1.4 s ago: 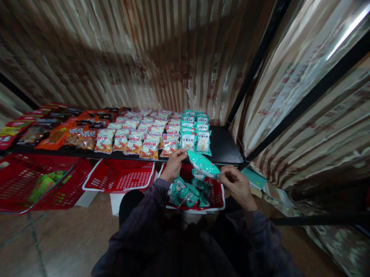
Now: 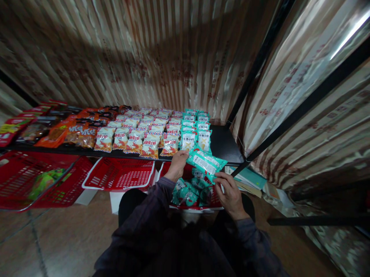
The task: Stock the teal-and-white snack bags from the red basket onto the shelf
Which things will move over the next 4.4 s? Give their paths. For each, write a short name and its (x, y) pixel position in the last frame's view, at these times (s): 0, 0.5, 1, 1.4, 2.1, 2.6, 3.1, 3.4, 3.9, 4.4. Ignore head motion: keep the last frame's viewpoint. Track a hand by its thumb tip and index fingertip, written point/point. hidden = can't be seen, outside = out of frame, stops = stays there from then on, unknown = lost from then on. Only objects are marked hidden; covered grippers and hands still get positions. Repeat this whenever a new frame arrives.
teal-and-white snack bag: (206, 164) (204, 166) (204, 169) (202, 170) (199, 169) (201, 173) (200, 174) (199, 175) (197, 174) (209, 168)
right hand: (217, 184)/(213, 182) (218, 171)/(223, 169) (219, 171)/(220, 169) (217, 172)/(219, 172) (214, 172)/(214, 175) (218, 174)/(219, 180) (219, 176)/(222, 170) (219, 182)/(211, 173) (213, 184)/(209, 184) (218, 180)/(218, 177)

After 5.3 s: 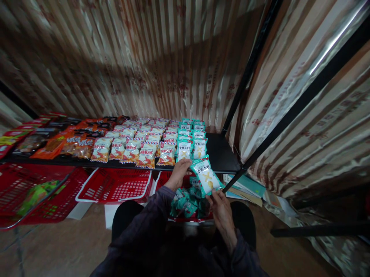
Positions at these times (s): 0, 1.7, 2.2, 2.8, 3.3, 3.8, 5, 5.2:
teal-and-white snack bag: (206, 176) (216, 159) (219, 136) (217, 129) (213, 129) (211, 128) stops
left hand: (193, 162)/(191, 163) (218, 157)/(213, 151) (218, 137)/(212, 133) (216, 132)/(210, 128) (215, 132)/(211, 129) (213, 130)/(212, 130) unknown
right hand: (212, 190)/(213, 190) (223, 164)/(222, 161) (223, 140)/(224, 139) (220, 132)/(221, 132) (216, 132)/(217, 132) (213, 131)/(215, 131) (210, 135)/(212, 132) (210, 135)/(213, 132)

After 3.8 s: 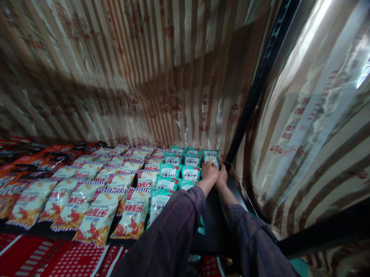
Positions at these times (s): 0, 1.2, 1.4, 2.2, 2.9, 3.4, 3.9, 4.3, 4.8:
right hand: (214, 164)/(217, 163) (210, 169)/(213, 164) (210, 170)/(214, 164) (215, 172)/(217, 166) outside/(186, 267) outside outside outside outside

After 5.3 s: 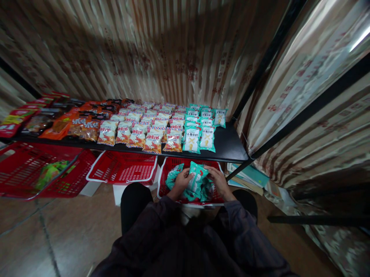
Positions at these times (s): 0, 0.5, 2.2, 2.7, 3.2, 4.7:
teal-and-white snack bag: (196, 178) (198, 178) (207, 171) (197, 161) (196, 166) (199, 170)
left hand: (195, 174)/(194, 171) (196, 176)/(196, 169) (200, 183)/(196, 178) (195, 172)/(190, 170) (180, 157)/(175, 149) (188, 153)/(185, 153)
right hand: (207, 170)/(204, 169) (206, 170)/(207, 174) (216, 152)/(214, 152) (208, 173)/(207, 168) (209, 175)/(209, 167) (217, 177)/(219, 175)

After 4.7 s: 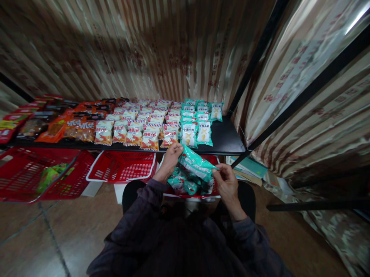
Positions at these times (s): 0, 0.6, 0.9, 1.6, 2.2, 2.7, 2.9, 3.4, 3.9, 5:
teal-and-white snack bag: (197, 164) (195, 167) (193, 169) (193, 170) (197, 164) (197, 168) (199, 165) (201, 163) (198, 163) (214, 159)
left hand: (184, 148)/(181, 149) (184, 148)/(181, 151) (183, 154)/(181, 157) (184, 155)/(185, 155) (187, 154)/(184, 154) (187, 153)/(186, 156) (187, 152)/(186, 153) (197, 159)/(195, 156) (198, 159)/(194, 154) (213, 158)/(209, 154)
right hand: (214, 170)/(216, 168) (215, 175)/(207, 171) (210, 175)/(205, 168) (210, 180)/(206, 180) (209, 176)/(210, 176) (209, 176)/(211, 179) (211, 176)/(211, 175) (210, 175)/(210, 175) (212, 174)/(211, 173) (221, 165)/(220, 162)

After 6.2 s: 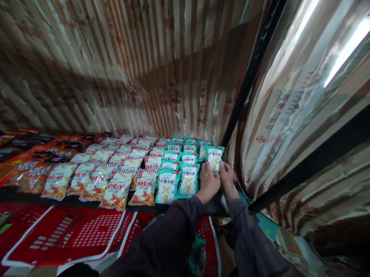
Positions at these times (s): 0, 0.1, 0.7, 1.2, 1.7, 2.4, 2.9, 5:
teal-and-white snack bag: (214, 159) (212, 157) (206, 156) (206, 156) (206, 155) (207, 159) stops
left hand: (217, 175)/(209, 161) (215, 171)/(207, 160) (212, 167)/(204, 160) (211, 167)/(204, 160) (211, 165)/(206, 159) (218, 175)/(215, 167) (202, 254)/(206, 244) (163, 239)/(166, 236)
right hand: (221, 163)/(219, 162) (219, 162)/(218, 161) (213, 160)/(213, 159) (211, 161)/(212, 158) (211, 158)/(211, 155) (218, 162)/(217, 160) (199, 230)/(194, 222) (172, 257)/(173, 247)

